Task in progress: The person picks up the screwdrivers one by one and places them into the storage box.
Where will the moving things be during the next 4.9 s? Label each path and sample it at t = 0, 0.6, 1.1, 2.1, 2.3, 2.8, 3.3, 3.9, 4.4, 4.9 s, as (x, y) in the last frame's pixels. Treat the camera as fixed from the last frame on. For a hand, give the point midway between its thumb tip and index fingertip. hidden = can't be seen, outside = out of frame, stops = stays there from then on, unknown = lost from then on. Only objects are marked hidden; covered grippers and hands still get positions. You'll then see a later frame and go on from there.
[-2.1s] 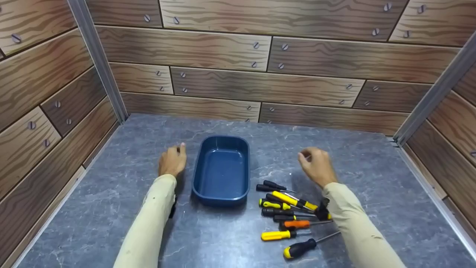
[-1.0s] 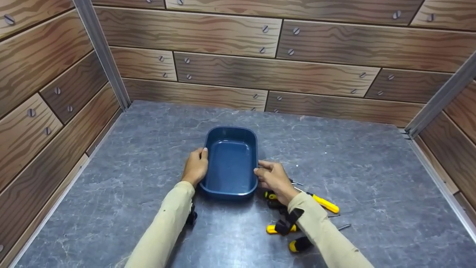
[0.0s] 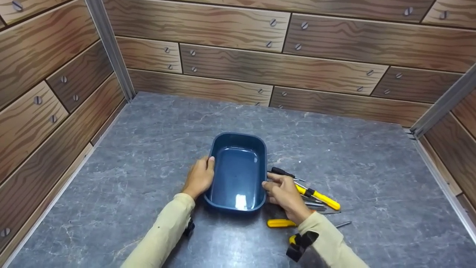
yellow screwdriver with black collar: (323, 198) (323, 198) (323, 198) (325, 194) (323, 185) (269, 169) (226, 180) hidden hidden hidden
left hand: (223, 163) (234, 191) stops
right hand: (270, 181) (269, 181) (320, 186) (334, 202) (328, 194) (276, 179) (234, 187) (227, 194) unknown

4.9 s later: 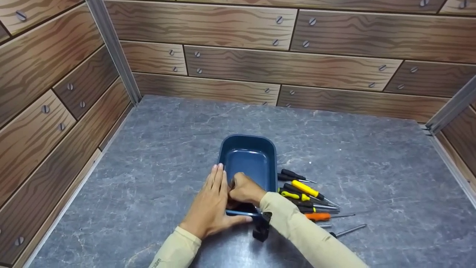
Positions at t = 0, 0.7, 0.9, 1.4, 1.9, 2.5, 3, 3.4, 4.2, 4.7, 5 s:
yellow screwdriver with black collar: (308, 190) (308, 190) (308, 190) (308, 190) (308, 190) (312, 188) (322, 180) (318, 167) (247, 177) (233, 192) (232, 193)

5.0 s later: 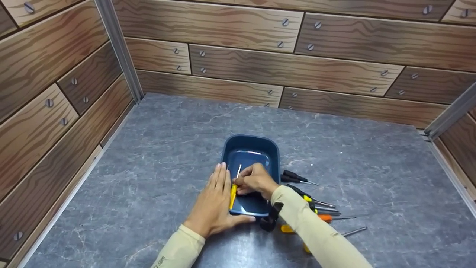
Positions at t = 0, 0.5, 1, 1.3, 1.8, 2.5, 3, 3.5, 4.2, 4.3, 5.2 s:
small black screwdriver: (295, 176) (295, 176) (295, 176) (295, 176) (295, 176) (295, 176) (295, 176) (302, 162) (295, 159) (292, 162) (241, 194)
right hand: (241, 184) (239, 187) (241, 187) (242, 181) (295, 145) (311, 181) (312, 183) (317, 172) (313, 155) (307, 154) (248, 182)

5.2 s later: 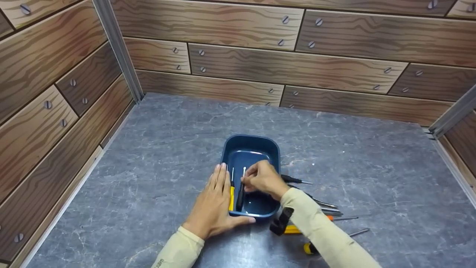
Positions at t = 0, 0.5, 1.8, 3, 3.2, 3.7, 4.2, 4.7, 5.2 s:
small black screwdriver: (292, 179) (292, 179) hidden (291, 180) (292, 175) (296, 171) (268, 179) (247, 194) (244, 200)
right hand: (249, 182) (246, 188) (267, 160) (305, 184) (307, 180) (311, 168) (281, 168) (255, 181) (252, 187)

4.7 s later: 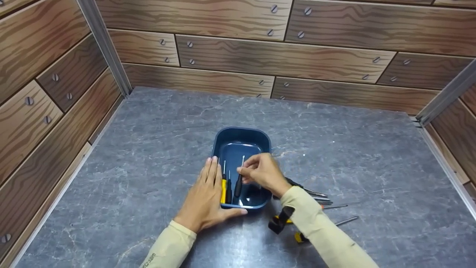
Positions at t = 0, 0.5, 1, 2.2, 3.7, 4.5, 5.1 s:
black screwdriver: (288, 182) (288, 182) (288, 182) (288, 182) (295, 166) (270, 160) (245, 183)
right hand: (247, 173) (244, 179) (242, 181) (297, 168) (311, 170) (282, 147) (251, 168)

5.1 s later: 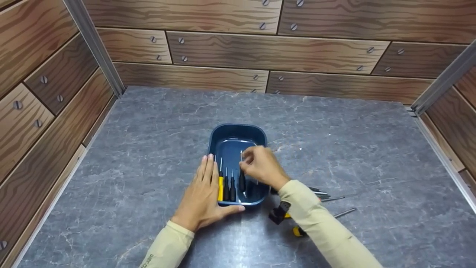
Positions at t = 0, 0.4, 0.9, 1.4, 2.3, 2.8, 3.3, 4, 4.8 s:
black screwdriver: (242, 179) (240, 189) stops
yellow and black patterned screwdriver: (288, 182) (288, 182) (288, 182) (288, 182) (288, 182) (286, 181) (289, 163) (264, 163) (247, 187)
right hand: (248, 164) (248, 172) (248, 177) (245, 167) (298, 182) (300, 183) (303, 167) (280, 160) (260, 178)

